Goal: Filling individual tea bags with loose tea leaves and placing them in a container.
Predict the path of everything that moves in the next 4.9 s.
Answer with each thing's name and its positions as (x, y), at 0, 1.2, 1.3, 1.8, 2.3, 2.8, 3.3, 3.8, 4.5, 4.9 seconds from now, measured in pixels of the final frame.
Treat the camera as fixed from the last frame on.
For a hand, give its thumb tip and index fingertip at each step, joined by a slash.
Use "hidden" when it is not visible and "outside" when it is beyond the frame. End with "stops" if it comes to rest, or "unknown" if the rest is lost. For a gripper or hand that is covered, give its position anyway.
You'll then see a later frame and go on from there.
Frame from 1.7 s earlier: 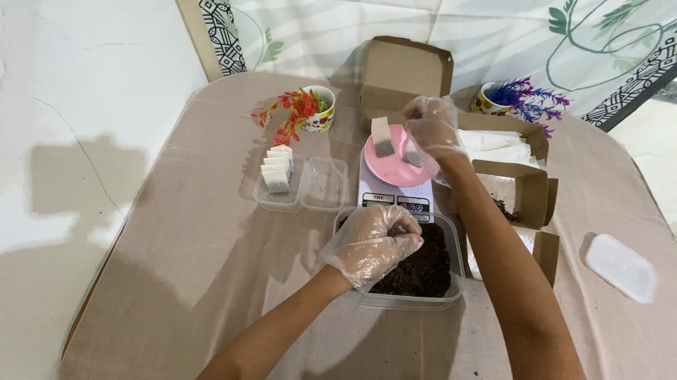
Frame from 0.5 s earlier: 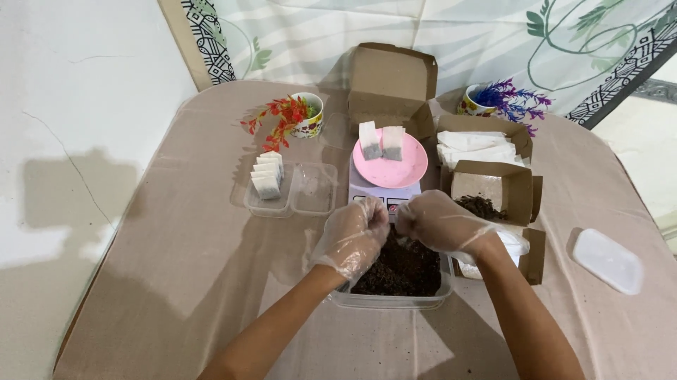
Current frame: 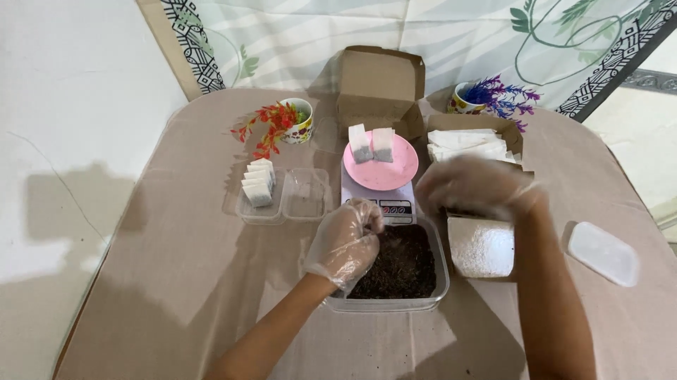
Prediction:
long white tea bag pouch: hidden hidden hidden (456, 122) (449, 148) (411, 204) (381, 196) (387, 206) (401, 198) (405, 197)
left hand: (373, 236)/(380, 228) (385, 224)/(392, 220) (385, 225)/(392, 222) (386, 224)/(392, 221) (407, 208)/(391, 196) (406, 185)/(397, 191) (374, 172)/(366, 176) (380, 184)/(372, 181) (390, 182)/(383, 186) (352, 168)/(371, 175)
right hand: (429, 193)/(411, 195) (451, 150)/(457, 143) (453, 147)/(456, 143) (467, 126)/(464, 126) (460, 136)/(458, 147) (403, 215)/(412, 213) (403, 208)/(401, 202) (389, 214)/(386, 205) (397, 194)/(400, 192) (404, 188)/(407, 192)

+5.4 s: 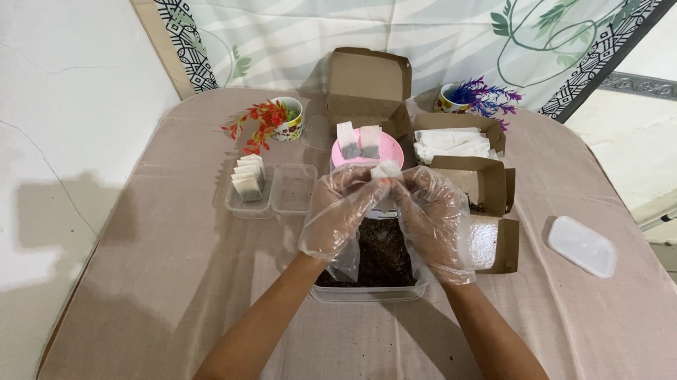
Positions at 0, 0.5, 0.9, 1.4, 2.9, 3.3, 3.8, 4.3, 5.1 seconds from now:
long white tea bag pouch: (386, 182) (387, 198) (395, 203) (392, 193) (389, 187) (386, 190) (388, 178) stops
left hand: (348, 173)/(377, 162) (391, 184)/(385, 182) (372, 187)/(376, 192) (368, 183)/(369, 184) (386, 189)/(384, 180) (383, 192)/(382, 182) (383, 192)/(391, 192) (385, 194)/(387, 179) (388, 202)/(384, 167)
right hand: (386, 174)/(387, 182) (383, 175)/(386, 169) (399, 172)/(405, 165) (371, 197)/(372, 193) (382, 188)/(385, 186) (393, 191)/(386, 191) (388, 193)/(392, 188) (382, 197)/(386, 183) (389, 184)/(391, 174)

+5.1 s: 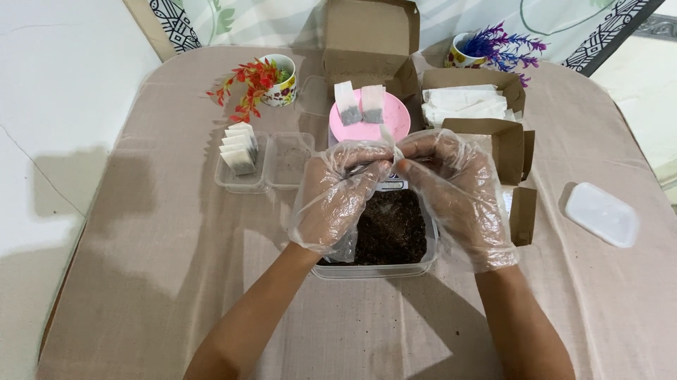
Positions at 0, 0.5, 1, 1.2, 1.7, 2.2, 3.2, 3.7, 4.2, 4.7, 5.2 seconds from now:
long white tea bag pouch: (392, 150) (391, 158) (395, 177) (396, 176) (398, 167) (400, 155) (409, 148) (398, 153) (391, 148) (379, 140) (371, 134)
left hand: (392, 177)/(387, 135) (391, 177)/(383, 122) (389, 173)/(388, 157) (390, 171)/(390, 163) (399, 178)/(398, 166) (390, 169)/(388, 164) (383, 160)/(399, 147) (380, 153)/(385, 146) (373, 151)/(380, 153) (355, 146)/(365, 137) (354, 136)/(357, 138)
right hand: (393, 156)/(395, 143) (404, 162)/(403, 152) (415, 169)/(409, 164) (415, 166)/(408, 157) (414, 158)/(419, 159) (407, 164)/(415, 151) (399, 161)/(419, 137) (405, 162)/(408, 138) (416, 160)/(410, 145) (416, 180)/(397, 192) (381, 224)/(382, 213)

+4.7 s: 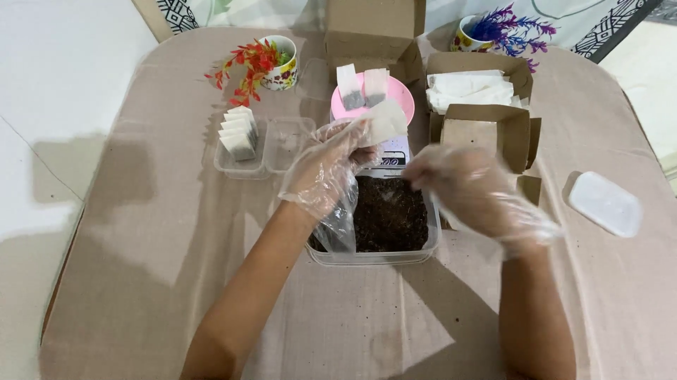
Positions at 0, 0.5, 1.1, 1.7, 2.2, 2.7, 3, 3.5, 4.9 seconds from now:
long white tea bag pouch: (383, 123) (375, 117) (372, 115) (373, 113) (372, 113) (371, 116) (369, 117) (374, 136) (389, 169)
left hand: (358, 130)/(368, 121) (357, 119)/(360, 122) (357, 118)/(358, 123) (355, 117)/(356, 122) (356, 118)/(358, 121) (356, 119)/(355, 123) (354, 121)/(354, 124) (359, 136)/(360, 136) (379, 168)/(375, 168)
right hand: (420, 166)/(401, 177) (382, 211)/(384, 200) (377, 195)/(381, 191) (380, 214)/(378, 204) (373, 198)/(372, 200) (380, 201)/(379, 209) (376, 199)/(372, 197) (409, 167)/(404, 161) (426, 166)/(406, 160)

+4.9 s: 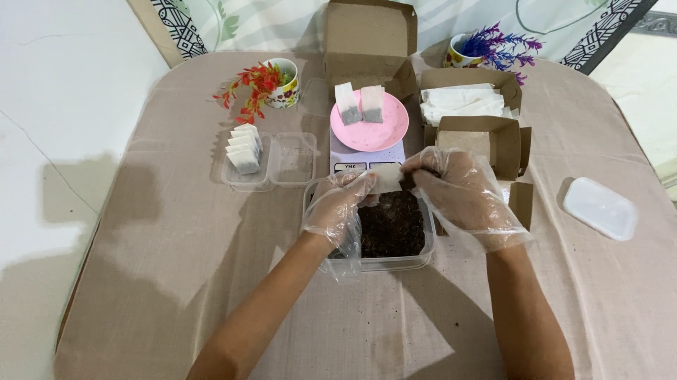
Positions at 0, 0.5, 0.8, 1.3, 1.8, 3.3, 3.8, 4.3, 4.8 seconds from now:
long white tea bag pouch: (385, 178) (386, 180) (385, 180) (379, 172) (370, 167) (382, 180) (376, 172) (368, 172) (387, 169)
left hand: (375, 177)/(373, 178) (386, 176)/(381, 181) (378, 177)/(378, 180) (361, 174)/(362, 173) (360, 168)/(362, 169) (378, 176)/(376, 182) (368, 172)/(365, 173) (358, 172)/(358, 175) (369, 206)/(374, 184)
right hand: (417, 174)/(399, 169) (413, 173)/(399, 167) (415, 181)/(401, 174) (404, 190)/(397, 184) (369, 217)/(378, 208) (406, 186)/(396, 179) (414, 185)/(403, 184) (382, 197)/(387, 183) (402, 176)/(406, 182)

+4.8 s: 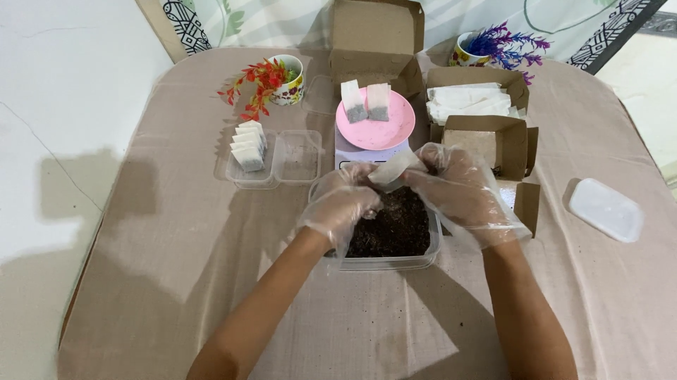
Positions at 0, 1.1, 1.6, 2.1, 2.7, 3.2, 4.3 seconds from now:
long white tea bag pouch: (394, 168) (383, 175) (384, 173) (386, 175) (381, 170) (390, 168) (381, 162)
left hand: (375, 205)/(380, 182) (389, 187)/(378, 185) (384, 183)/(367, 194) (383, 197)/(377, 197) (397, 189)/(393, 184) (381, 183)/(369, 176) (373, 169)/(364, 169)
right hand: (408, 175)/(412, 180) (387, 206)/(387, 202) (380, 192)/(391, 191) (380, 187)/(388, 185) (389, 188)/(390, 187) (385, 175)/(393, 180) (399, 169)/(400, 158)

